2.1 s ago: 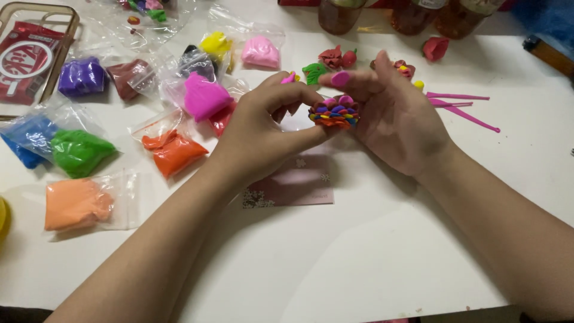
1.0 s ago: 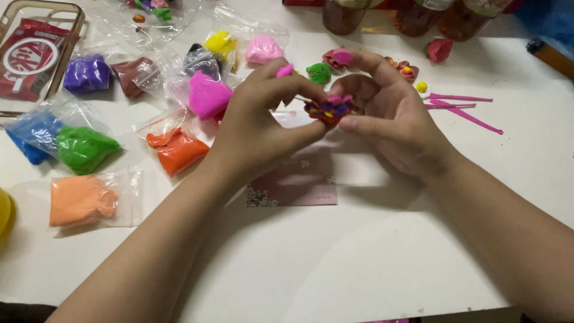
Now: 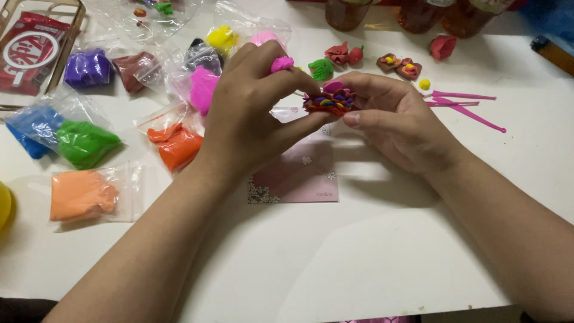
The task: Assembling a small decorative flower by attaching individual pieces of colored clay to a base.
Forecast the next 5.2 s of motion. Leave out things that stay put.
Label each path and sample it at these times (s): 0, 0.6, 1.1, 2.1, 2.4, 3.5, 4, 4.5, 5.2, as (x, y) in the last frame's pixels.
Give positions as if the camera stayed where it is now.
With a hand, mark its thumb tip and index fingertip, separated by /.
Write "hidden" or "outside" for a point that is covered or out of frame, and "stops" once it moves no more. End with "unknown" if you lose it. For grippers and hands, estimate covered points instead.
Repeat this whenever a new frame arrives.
multicolored clay flower: (329, 100) (329, 112) (325, 104) (343, 156) (348, 164) (346, 123) (340, 110) (331, 90) (317, 79)
small pink clay lump: (283, 64) (283, 68) (283, 65) (319, 112) (326, 119) (306, 80) (298, 73) hidden hidden
flat pink clay petal: (334, 87) (332, 101) (341, 95) hidden hidden hidden hidden hidden hidden
left hand: (340, 105)/(314, 93) (330, 115)/(312, 101) (330, 108)/(325, 92) (328, 164)/(341, 148) (333, 171)/(358, 155) (351, 140)/(341, 124) (346, 124)/(338, 112) (327, 90)/(312, 97) (309, 73)/(302, 84)
right hand: (348, 121)/(334, 86) (336, 123)/(327, 104) (341, 117)/(334, 96) (332, 119)/(320, 104) (336, 106)/(334, 112) (370, 66)/(356, 63) (377, 62)/(367, 81) (360, 85)/(355, 95) (362, 79)/(347, 99)

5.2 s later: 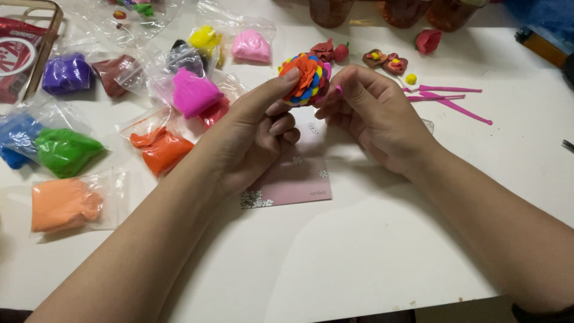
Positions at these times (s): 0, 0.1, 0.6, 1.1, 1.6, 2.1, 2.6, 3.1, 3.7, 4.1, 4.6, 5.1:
multicolored clay flower: (304, 79) (304, 79) (302, 78) (301, 76) (302, 78) (314, 88) (316, 109) (339, 150) (337, 143) (321, 109) (321, 108) (320, 104)
small pink clay lump: hidden hidden hidden hidden hidden (270, 70) (282, 80) (317, 110) (315, 110) hidden hidden hidden
left hand: (295, 73)/(289, 84) (296, 73)/(287, 87) (298, 77)/(289, 86) (298, 76)/(290, 82) (302, 81)/(295, 86) (322, 101)/(309, 102) (326, 129)/(318, 114) (350, 172)/(344, 163) (347, 165)/(354, 147) (334, 124)/(338, 107) (333, 122)/(342, 105) (331, 120)/(337, 102)
right hand: (349, 77)/(336, 97) (349, 77)/(336, 96) (355, 66)/(319, 81) (361, 60)/(322, 82) (337, 92)/(321, 84) (335, 99)/(325, 90) (333, 106)/(319, 97) (323, 113)/(308, 108) (353, 66)/(354, 86) (335, 87)/(325, 87) (356, 70)/(363, 92) (336, 90)/(320, 77)

